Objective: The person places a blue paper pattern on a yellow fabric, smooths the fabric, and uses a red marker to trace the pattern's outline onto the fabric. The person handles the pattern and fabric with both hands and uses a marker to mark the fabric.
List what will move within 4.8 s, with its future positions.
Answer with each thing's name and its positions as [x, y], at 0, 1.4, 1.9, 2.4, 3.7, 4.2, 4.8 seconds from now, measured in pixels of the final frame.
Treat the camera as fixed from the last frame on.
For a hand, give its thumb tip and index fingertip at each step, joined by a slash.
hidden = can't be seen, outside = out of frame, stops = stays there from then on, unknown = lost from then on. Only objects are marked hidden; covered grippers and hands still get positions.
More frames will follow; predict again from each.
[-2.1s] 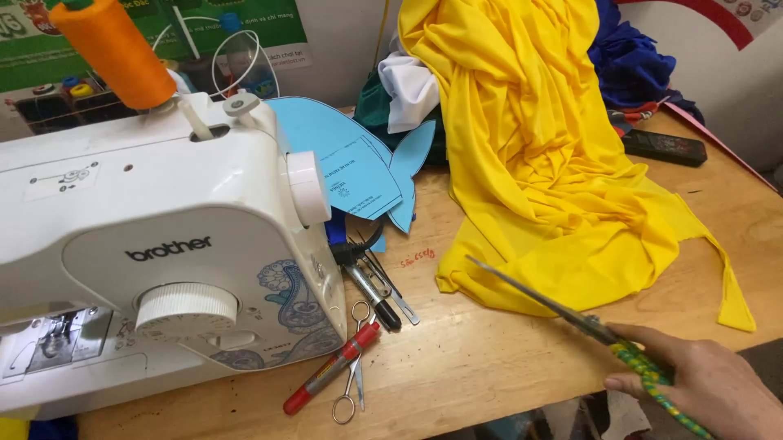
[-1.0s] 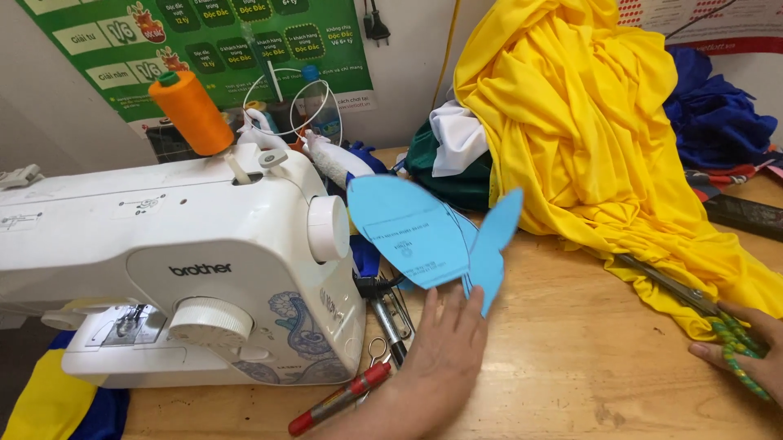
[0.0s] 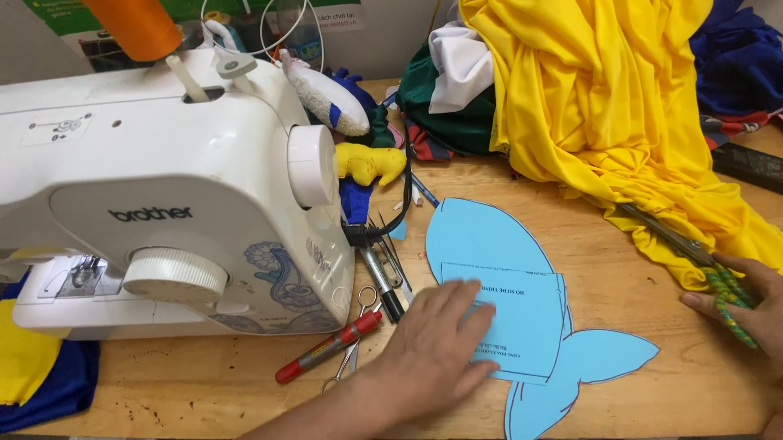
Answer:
large scissors with green-yellow handles: [697, 253] [692, 253] [677, 267] [682, 267] [681, 265] [685, 267] [688, 291]
small blue paper pattern with printed text: [508, 320] [506, 333] [484, 278] [477, 276] [473, 271] stops
left hand: [494, 366]/[488, 312] [425, 320]/[446, 314] [421, 279]/[439, 257] [408, 277]/[420, 267] [414, 277]/[425, 273] unknown
right hand: [682, 297]/[717, 255] [676, 296]/[717, 255] [677, 316]/[704, 268] [682, 321]/[706, 271] [680, 319]/[708, 271] [682, 317]/[707, 267] [682, 352]/[716, 298]

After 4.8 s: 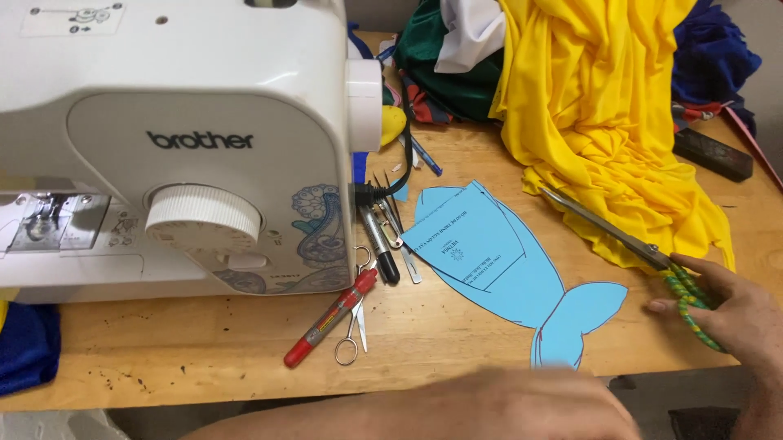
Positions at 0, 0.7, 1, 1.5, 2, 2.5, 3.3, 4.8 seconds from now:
large scissors with green-yellow handles: [652, 254] [649, 277] [618, 272] [596, 233] stops
blue whale-shaped paper pattern: [504, 271] [521, 333] [519, 342] [523, 333] stops
small blue paper pattern with printed text: [466, 237] [493, 274] [491, 280] [492, 277] [495, 279] [489, 276] [498, 270] [511, 283]
left hand: outside/[602, 418] [497, 387]/[503, 303] [486, 366]/[491, 298] [487, 354]/[494, 302] [495, 354]/[480, 284] [485, 339]/[486, 284] [469, 318]/[489, 289] [475, 290]/[468, 241]
right hand: [645, 305]/[673, 260] [652, 330]/[668, 280] [618, 321]/[636, 276] [626, 280]/[619, 238] [546, 302]/[545, 266] [536, 316]/[537, 284] [527, 349]/[546, 293] [527, 350]/[549, 291]

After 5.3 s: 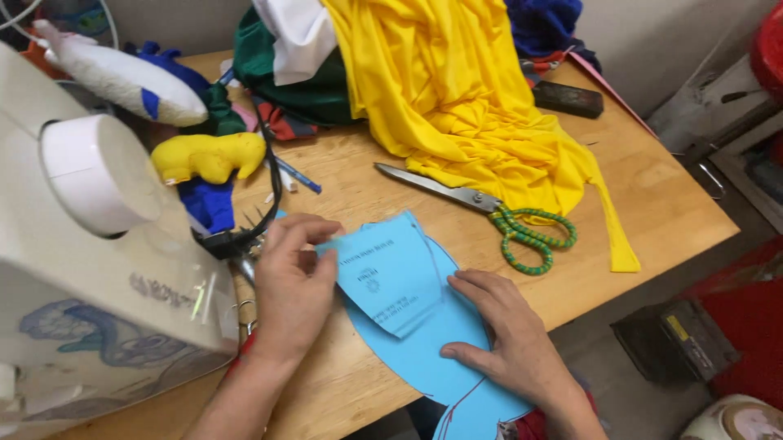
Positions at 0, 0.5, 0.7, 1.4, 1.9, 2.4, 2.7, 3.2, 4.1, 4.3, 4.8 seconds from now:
large scissors with green-yellow handles: [481, 200] [484, 203] [482, 202] [676, 196] [667, 185] stops
yellow fabric: [453, 98] [453, 98] [453, 98] [453, 98] [447, 68] [451, 88] [457, 94] [461, 95] [442, 89] [443, 81] [447, 83]
small blue paper pattern with printed text: [385, 271] [303, 201] [295, 174] stops
left hand: [332, 249]/[337, 230] [399, 254]/[383, 212] [438, 288]/[407, 227] [418, 256]/[408, 211] [514, 167]/[509, 153] [484, 206]/[484, 207] [461, 222]/[461, 219] [495, 240]/[514, 193] [468, 229]/[469, 229] [499, 242]/[480, 211] [414, 206]/[425, 196]
right hand: [442, 350]/[450, 279] [529, 234]/[531, 216] [528, 249]/[520, 211] [679, 244]/[691, 220] [666, 220]/[673, 199] [570, 195]/[572, 185] [645, 194]/[646, 194] [610, 288]/[604, 277] [567, 220]/[591, 212] [575, 221]/[587, 221] [571, 249]/[583, 231]

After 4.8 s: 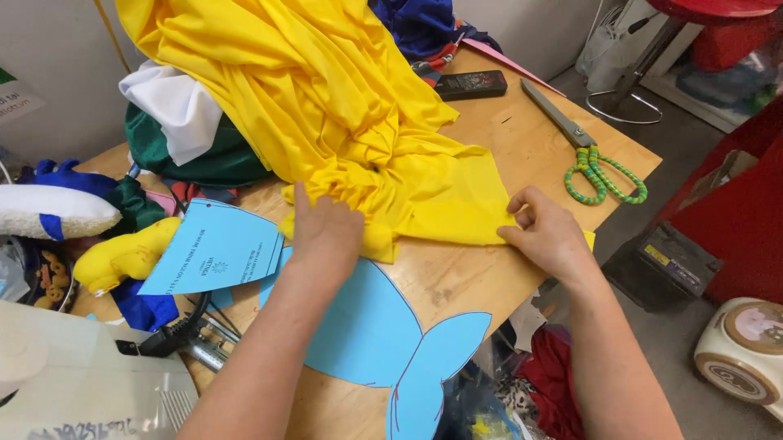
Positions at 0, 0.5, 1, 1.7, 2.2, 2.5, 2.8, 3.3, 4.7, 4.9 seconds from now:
yellow fabric: [336, 116] [327, 125] [323, 123] [336, 115] [341, 120] [340, 122] [335, 125] [333, 124] [327, 133] [329, 130]
left hand: [344, 242]/[355, 226] [418, 242]/[427, 215] [429, 232]/[435, 213] [480, 205]/[478, 205] [487, 239]/[493, 240] [425, 212]/[427, 201] [422, 221]/[423, 214] [432, 214]/[436, 212] [427, 208]/[425, 195] [431, 209]/[427, 194]
right hand: [504, 235]/[512, 213] [462, 242]/[455, 208] [533, 249]/[533, 221] [551, 285]/[550, 275] [599, 178]/[601, 163] [501, 215]/[498, 196] [504, 223]/[495, 205] [502, 216]/[490, 190] [492, 208]/[480, 188] [494, 207]/[484, 187]

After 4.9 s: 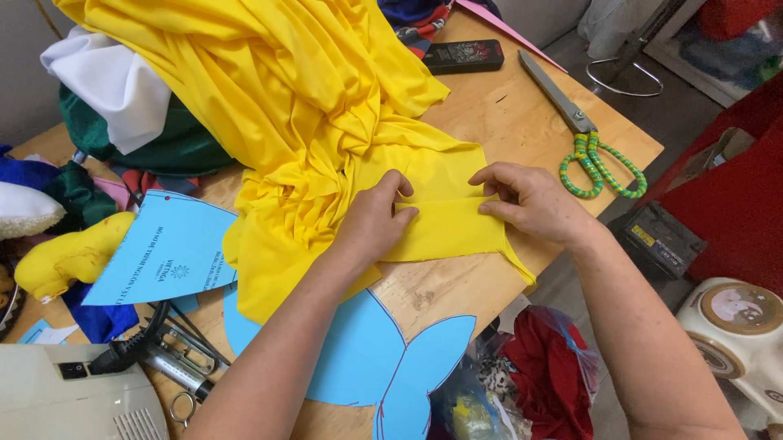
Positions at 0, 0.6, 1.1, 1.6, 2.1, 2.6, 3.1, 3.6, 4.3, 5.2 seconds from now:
large scissors with green-yellow handles: [580, 122] [580, 122] [579, 121] [625, 257] [638, 281] [605, 263] [621, 282] [563, 158] [532, 138] [534, 134]
yellow fabric: [300, 116] [301, 118] [302, 122] [300, 132] [306, 140] [306, 141] [314, 152] stops
blue whale-shaped paper pattern: [349, 348] [349, 348] [349, 348] [349, 348] [349, 348] [349, 348] [349, 348] [349, 348] [316, 361] [338, 371]
narrow yellow fabric scrap: hidden hidden hidden hidden [508, 277] [507, 280] [550, 354] [203, 184] stops
left hand: [414, 211]/[410, 193] [412, 216]/[411, 194] [500, 308]/[521, 294] [527, 297]/[531, 319] [527, 305]/[527, 330] [528, 307]/[526, 328] [516, 325]/[524, 335] [283, 266]/[264, 227] [326, 374]/[325, 355] outside/[337, 364]
right hand: [483, 207]/[473, 185] [495, 229]/[499, 221] [579, 171]/[587, 137] [661, 308]/[637, 260] [720, 305]/[660, 295] [667, 283]/[626, 273] [696, 315]/[634, 284] [571, 196]/[581, 166] [541, 177]/[541, 146] [513, 172]/[514, 162]

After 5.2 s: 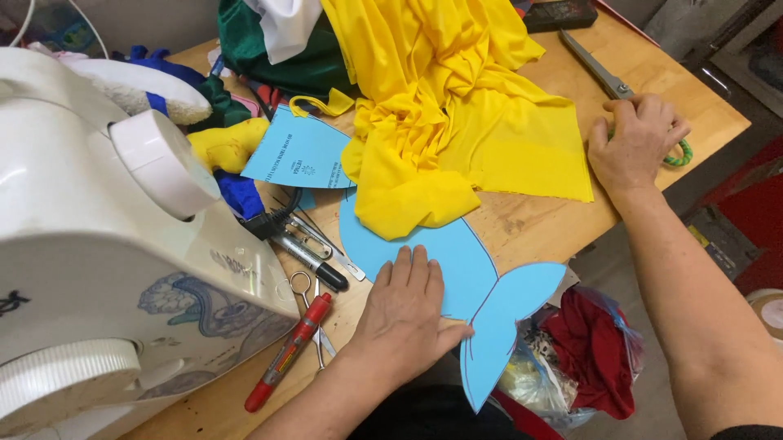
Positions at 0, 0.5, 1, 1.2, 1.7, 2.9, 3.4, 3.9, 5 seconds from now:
yellow fabric: [434, 86] [431, 83] [430, 71] stops
blue whale-shaped paper pattern: [440, 260] [427, 281] [440, 320] [449, 315] [551, 235] [550, 228] [557, 216] stops
left hand: [469, 331]/[433, 262] [437, 327]/[442, 300] [466, 365]/[474, 356] [476, 371]/[475, 362] [518, 235]/[531, 221] [502, 224]/[526, 210] [494, 227]/[520, 213] [497, 229]/[519, 212] [496, 235]/[517, 217]
right hand: [604, 117]/[606, 109] [433, 201]/[422, 178] [486, 332]/[460, 284] [507, 341]/[487, 319] [569, 293]/[562, 269] [572, 276]/[561, 260] [594, 250]/[601, 227] [564, 188]/[558, 170] [569, 188]/[561, 177]

